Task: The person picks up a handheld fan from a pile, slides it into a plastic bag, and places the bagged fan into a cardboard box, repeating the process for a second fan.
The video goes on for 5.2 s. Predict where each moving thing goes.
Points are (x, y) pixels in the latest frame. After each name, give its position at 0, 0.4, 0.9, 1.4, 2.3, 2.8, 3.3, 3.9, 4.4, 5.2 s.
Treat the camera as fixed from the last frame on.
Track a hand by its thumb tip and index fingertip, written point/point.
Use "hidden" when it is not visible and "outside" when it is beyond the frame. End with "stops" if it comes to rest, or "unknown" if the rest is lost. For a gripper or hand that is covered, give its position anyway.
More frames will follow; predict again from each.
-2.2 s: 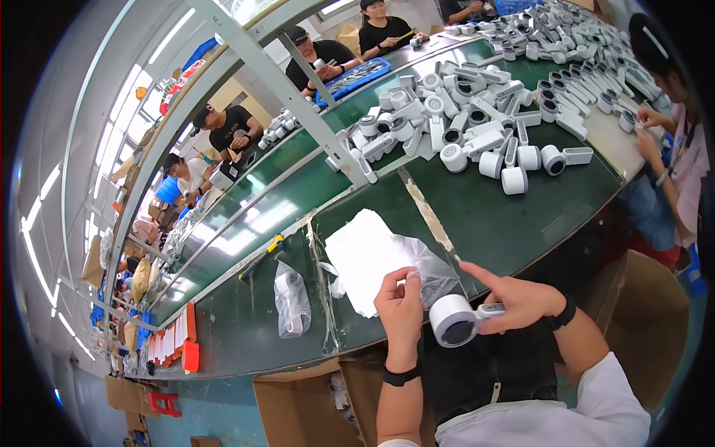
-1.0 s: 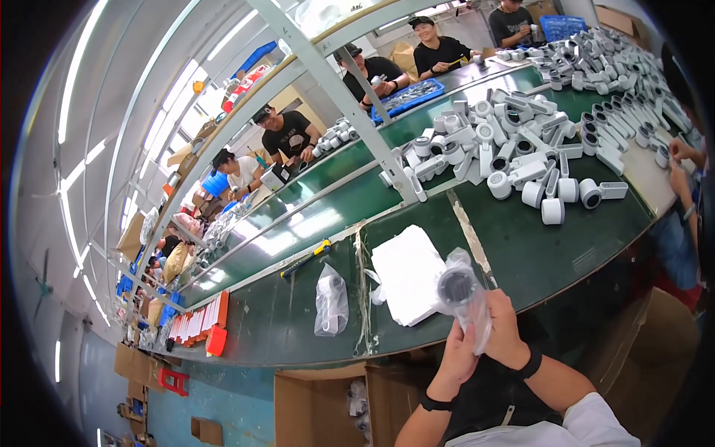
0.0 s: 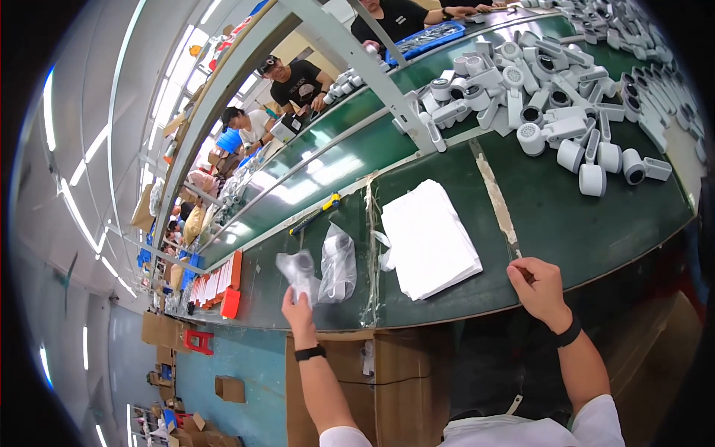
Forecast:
white handheld fan: (298, 276) (318, 263) stops
clear plastic bag: (298, 276) (318, 263) stops
white handheld fan: (645, 168) (645, 168) (645, 168) (645, 168) (645, 168) (637, 172) (567, 225) (528, 237) stops
left hand: (303, 292)/(293, 285) (315, 287)/(304, 282) (322, 299)/(312, 288) (303, 303)/(298, 301) (383, 281)/(386, 281) (382, 282)/(383, 281) (441, 272)/(435, 261) (426, 261)/(425, 256) (426, 271)/(424, 267) (417, 257)/(415, 248)
right hand: (512, 269)/(514, 266) (514, 266)/(514, 265) (514, 267)/(515, 266) (513, 267)/(515, 265) (628, 191)/(629, 166) (652, 189)/(648, 170) (574, 239)/(569, 222) (532, 257)/(531, 238) (529, 259)/(528, 240) (527, 260)/(527, 240)

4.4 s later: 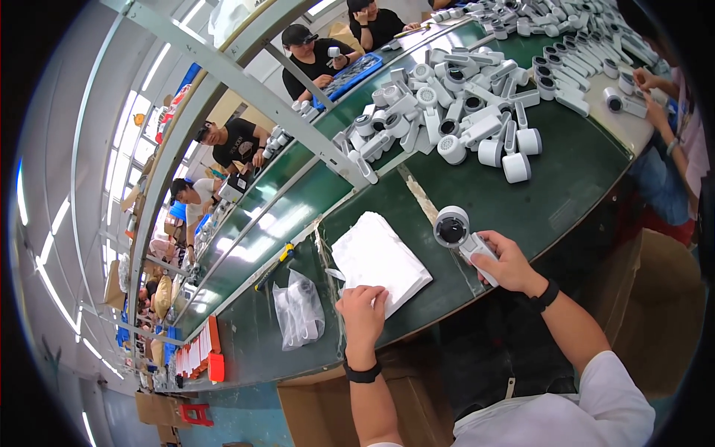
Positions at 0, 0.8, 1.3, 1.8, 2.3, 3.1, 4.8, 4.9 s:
white handheld fan: (465, 240) (463, 241) (463, 241) (444, 231) (467, 259) (433, 287) (275, 320) (281, 316)
clear plastic bag: hidden hidden (375, 267) (406, 283) (424, 284) (426, 279) (275, 320) (281, 316)
left hand: (384, 293)/(381, 290) (371, 283)/(368, 276) (378, 281)/(373, 275) (385, 289)/(383, 279) (397, 279)/(403, 282) (450, 304)/(443, 300) (282, 327)/(276, 329) (281, 324)/(275, 327)
right hand: (473, 256)/(470, 240) (472, 258)/(468, 241) (463, 273)/(463, 248) (437, 268)/(445, 252) (469, 295)/(467, 254) (440, 308)/(435, 275) (460, 273)/(462, 270) (460, 273)/(463, 271)

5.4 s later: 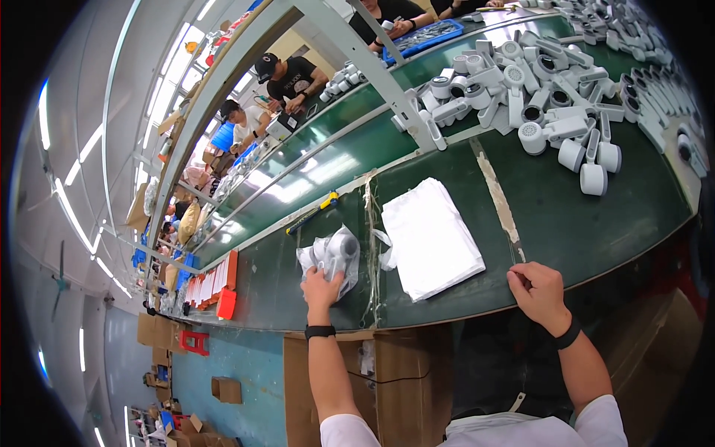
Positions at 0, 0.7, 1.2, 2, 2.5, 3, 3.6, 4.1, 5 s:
white handheld fan: (608, 148) (608, 148) (608, 148) (625, 157) (556, 256) (528, 265) (510, 241) (521, 318) (488, 277)
clear plastic bag: hidden hidden hidden hidden hidden (444, 252) (457, 279) (476, 280) (476, 253)
white fan in clear bag: (343, 256) (351, 269) stops
left hand: (342, 274)/(325, 271) (396, 291)/(388, 285) (390, 288)/(392, 288) (391, 287)/(394, 287) (436, 269)/(432, 265) (451, 272)/(449, 269) (427, 275)/(436, 271) (465, 271)/(466, 270) (486, 301)/(490, 293)
right hand: (513, 274)/(516, 272) (529, 269)/(529, 263) (627, 156)/(617, 130) (641, 161)/(639, 142) (561, 281)/(566, 265) (501, 312)/(514, 283) (493, 280)/(506, 262) (535, 341)/(541, 276) (494, 308)/(502, 267)

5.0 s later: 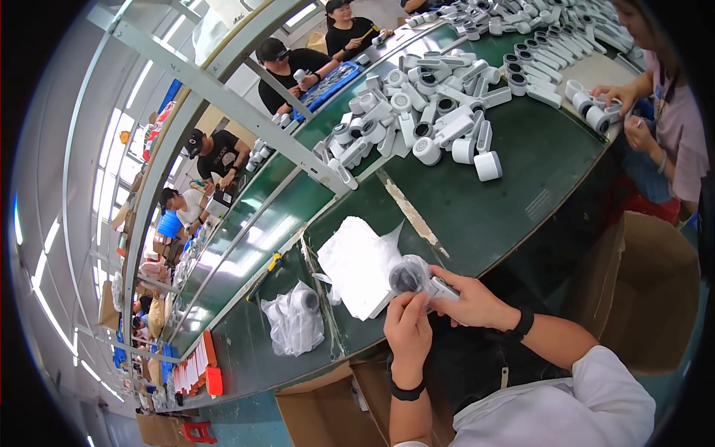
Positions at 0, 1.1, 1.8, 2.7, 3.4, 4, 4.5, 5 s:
clear plastic bag: (274, 324) (274, 324) (274, 324) (274, 324) (262, 329) (264, 335) stops
white handheld fan: (422, 282) (371, 306) (325, 346) (308, 318) stops
clear plastic bag: (404, 266) (381, 305) (322, 345) (309, 320) stops
white fan in clear bag: (306, 315) (306, 315) (306, 315) (306, 315) (290, 312) stops
left hand: (422, 301)/(422, 293) (356, 334)/(363, 312) (336, 361)/(317, 345) (270, 359)/(259, 358) (310, 337)/(286, 332) (281, 356)/(271, 349) (273, 363)/(270, 360) (295, 356)/(272, 355)
right hand: (433, 304)/(431, 268) (417, 301)/(415, 293) (390, 347)/(382, 339) unknown

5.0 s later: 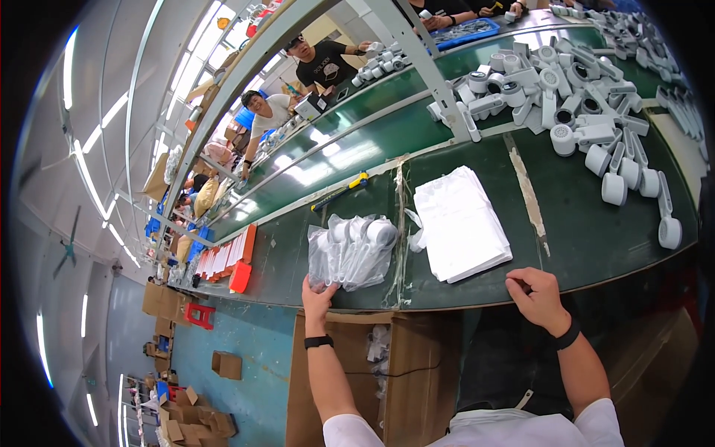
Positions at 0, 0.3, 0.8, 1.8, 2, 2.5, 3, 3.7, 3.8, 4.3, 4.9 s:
white handheld fan: (337, 251) (337, 251) (337, 251) (335, 245) (336, 246) (337, 246) (319, 274) (384, 390) (388, 383) hidden hidden
clear plastic bag: (337, 251) (337, 251) (337, 251) (335, 245) (336, 246) (337, 246) (319, 274) (384, 390) (388, 383) hidden hidden
white handheld fan: (322, 254) (323, 254) (321, 256) (326, 247) (329, 243) (327, 243) (285, 284) (366, 393) (369, 386) hidden hidden
clear plastic bag: (320, 254) (323, 254) (321, 256) (326, 247) (329, 243) (327, 243) (285, 284) (366, 393) (369, 386) hidden hidden
white handheld fan: (373, 248) (373, 248) (373, 248) (367, 248) (369, 248) (369, 248) (356, 272) (403, 381) (408, 374) hidden hidden
clear plastic bag: (372, 253) (372, 253) (372, 253) (367, 251) (369, 251) (369, 250) (357, 274) (403, 381) (409, 374) hidden hidden
white fan in clear bag: (354, 244) (354, 244) (354, 244) (351, 241) (352, 241) (353, 237) (336, 262) (390, 381) (394, 375) hidden hidden
left hand: (336, 286)/(312, 275) (325, 286)/(312, 277) (322, 287)/(307, 280) (368, 269)/(339, 252) (366, 266)/(338, 254) (366, 262)/(342, 255) (346, 291)/(324, 288) (400, 390)/(389, 398) (406, 382)/(395, 389) (429, 383)/(420, 375) (332, 351)/(330, 346)
right hand: (511, 281)/(511, 277) (509, 283)/(510, 277) (509, 282)/(509, 278) (507, 284)/(508, 280) (507, 285)/(508, 282) (507, 285)/(508, 283) (516, 279)/(516, 274) (531, 265)/(533, 267) (537, 262)/(539, 265) (532, 264)/(535, 267) (501, 283)/(504, 282)

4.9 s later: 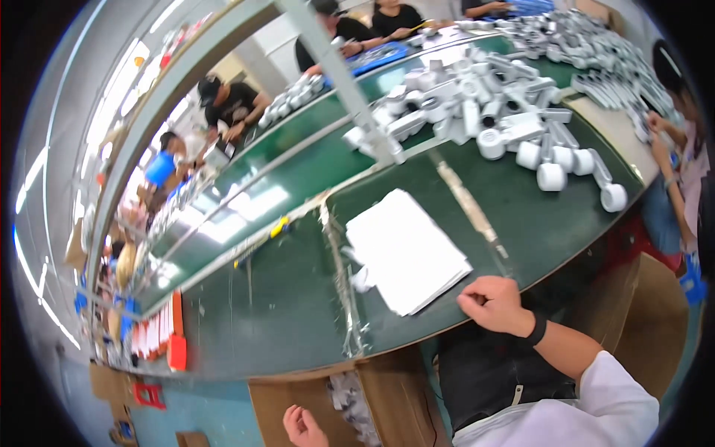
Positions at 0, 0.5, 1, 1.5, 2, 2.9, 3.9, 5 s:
white handheld fan: (608, 186) (608, 186) (597, 188) (596, 196) (524, 229) (476, 262) (478, 246) (482, 308)
clear plastic bag: hidden hidden hidden hidden (410, 248) (417, 262) (428, 259) (465, 272)
left hand: (302, 412)/(299, 408) (394, 307)/(392, 299) (421, 277)/(413, 271) (411, 274)/(408, 272) (423, 263)/(419, 258) (422, 289)/(416, 283) (422, 268)/(419, 263) (444, 275)/(443, 274)
right hand: (464, 297)/(467, 295) (608, 177)/(606, 169) (609, 177)/(592, 167) (615, 187)/(616, 179) (530, 271)/(536, 233) (490, 295)/(487, 274) (480, 293)/(482, 266) (518, 318)/(497, 270)

